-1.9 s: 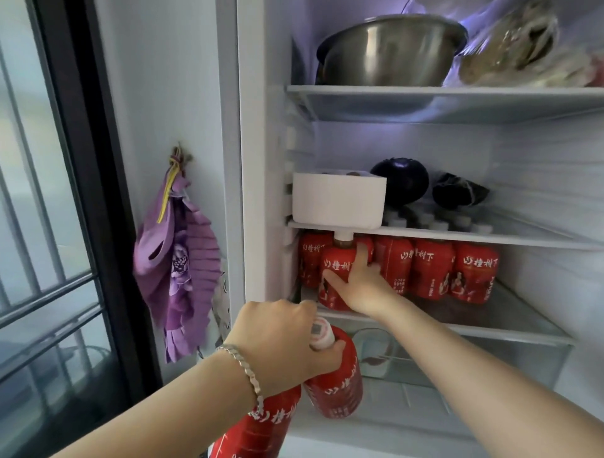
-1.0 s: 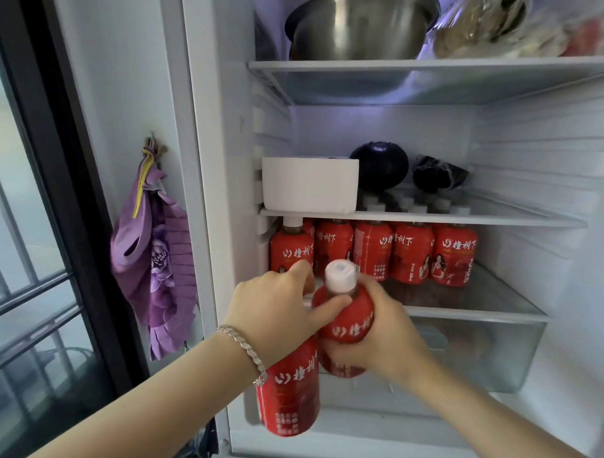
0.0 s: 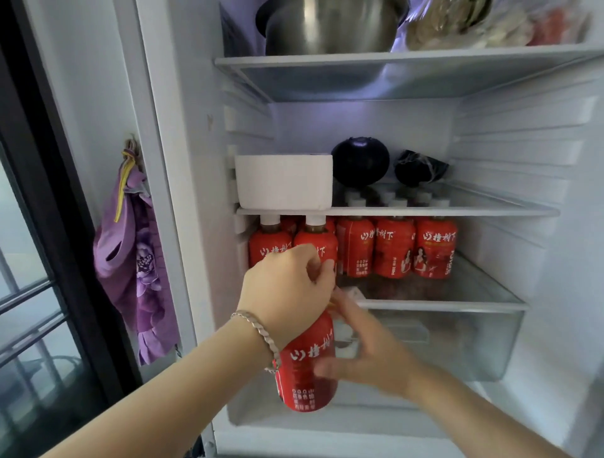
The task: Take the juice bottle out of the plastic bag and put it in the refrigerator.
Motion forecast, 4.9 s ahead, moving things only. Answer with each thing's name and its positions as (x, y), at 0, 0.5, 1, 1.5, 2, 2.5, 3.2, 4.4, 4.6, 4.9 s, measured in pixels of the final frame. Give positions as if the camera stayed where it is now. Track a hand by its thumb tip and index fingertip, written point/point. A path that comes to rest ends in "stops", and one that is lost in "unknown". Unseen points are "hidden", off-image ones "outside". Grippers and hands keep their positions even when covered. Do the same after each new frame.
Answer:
red juice bottle with white cap: (269, 246) (269, 246) (271, 251) (282, 248) (282, 248) hidden hidden hidden hidden hidden
red juice bottle with white cap: (305, 359) (390, 274) (361, 261) (370, 255) (370, 255) hidden hidden hidden hidden hidden
left hand: (329, 251)/(312, 277) (331, 271)/(289, 224) (338, 276)/(291, 243) (297, 291)/(295, 264) outside unknown
right hand: (298, 364)/(304, 287) (356, 286)/(401, 240) (341, 259)/(384, 231) (366, 288)/(369, 286) outside unknown

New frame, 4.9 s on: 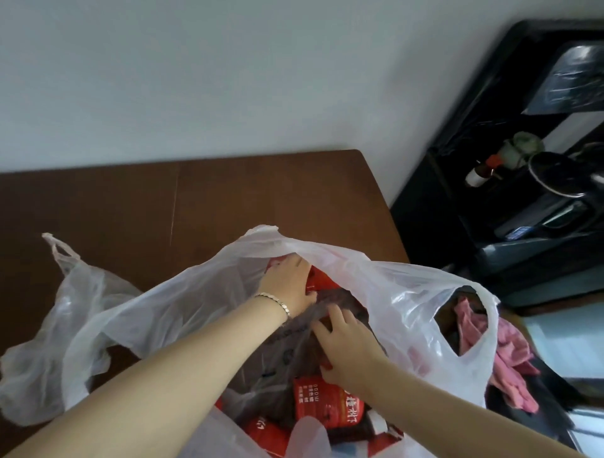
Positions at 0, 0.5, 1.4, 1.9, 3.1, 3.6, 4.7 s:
red juice bottle with white cap: (330, 403) (330, 403) (330, 403) (330, 403) (309, 394) (311, 380) hidden
red juice bottle with white cap: (345, 377) (337, 385) (336, 416) (277, 400) outside outside hidden
red juice bottle with white cap: (319, 279) (322, 312) (256, 368) (239, 374) (200, 446) (150, 455) hidden
left hand: (320, 288)/(313, 261) (313, 330)/(315, 281) (264, 342)/(266, 322) (260, 364)/(236, 304) (265, 378)/(239, 357) (236, 370)/(197, 356) unknown
right hand: (320, 358)/(308, 313) (324, 378)/(313, 317) (371, 326)/(383, 316) (320, 327)/(328, 341) (311, 433)/(313, 367) (296, 429)/(322, 326) unknown

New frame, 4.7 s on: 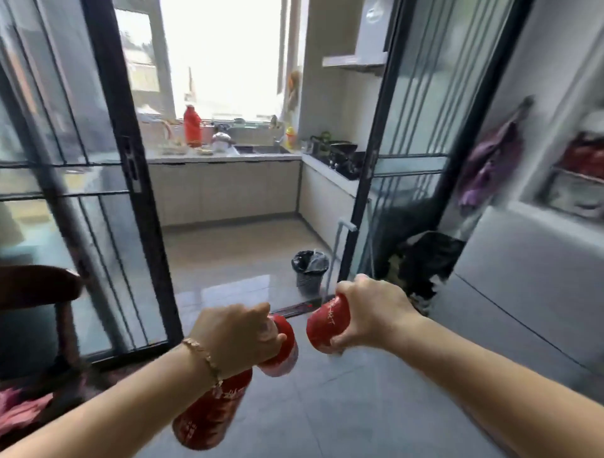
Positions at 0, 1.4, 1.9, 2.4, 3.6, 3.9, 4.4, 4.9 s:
red juice bottle with white cap: (328, 324) outside outside outside outside stops
red juice bottle with white cap: (277, 346) outside outside outside outside outside stops
red juice bottle with white cap: (212, 408) (592, 188) (589, 175) (589, 175) outside outside outside outside
left hand: (286, 330)/(269, 312) outside outside outside outside outside outside outside
right hand: (321, 345)/(334, 300) outside outside outside outside outside outside outside

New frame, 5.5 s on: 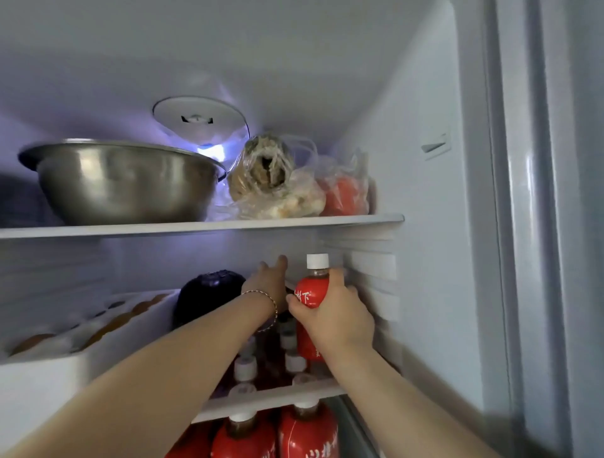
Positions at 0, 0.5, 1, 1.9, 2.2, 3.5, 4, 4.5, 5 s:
red juice bottle with white cap: (314, 307) (315, 307) (317, 314) (262, 284) (254, 293) hidden hidden hidden hidden
cut eggplant piece in plastic wrap: hidden hidden (239, 329) (206, 324) (206, 328) hidden hidden hidden hidden
left hand: (285, 294)/(285, 264) (292, 303)/(287, 292) (257, 346)/(227, 318) (221, 342)/(200, 274) (221, 347)/(196, 278) unknown
right hand: (287, 291)/(322, 269) (289, 289)/(324, 267) (291, 295)/(327, 275) (265, 313)/(266, 308) (287, 325)/(277, 329) unknown

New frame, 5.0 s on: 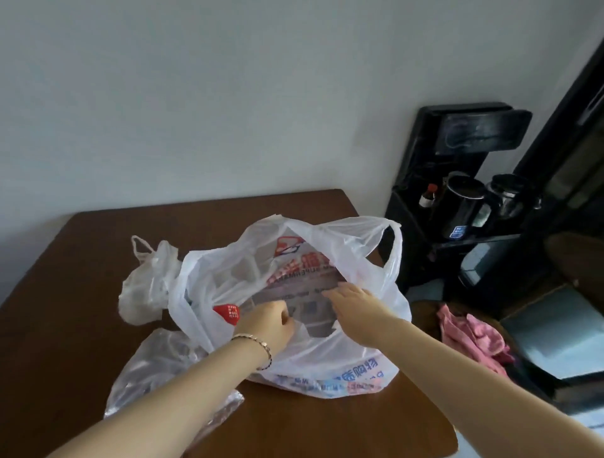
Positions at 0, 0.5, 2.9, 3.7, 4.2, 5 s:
red juice bottle with white cap: hidden (344, 307) (293, 289) (311, 274) (316, 279) (386, 236)
red juice bottle with white cap: (227, 313) (227, 313) (227, 313) (215, 296) (253, 319) (329, 190)
red and blue cola can: hidden (324, 358) (332, 284) (303, 300) (308, 309) (366, 270)
left hand: (291, 313)/(286, 323) (300, 359)/(301, 337) (284, 249)/(279, 261) (247, 312)/(230, 296) (264, 323)/(253, 295) (321, 200)/(354, 217)
right hand: (337, 306)/(323, 291) (328, 356)/(326, 330) (347, 248)/(312, 274) (293, 283)/(303, 279) (292, 305)/(301, 287) (355, 265)/(372, 239)

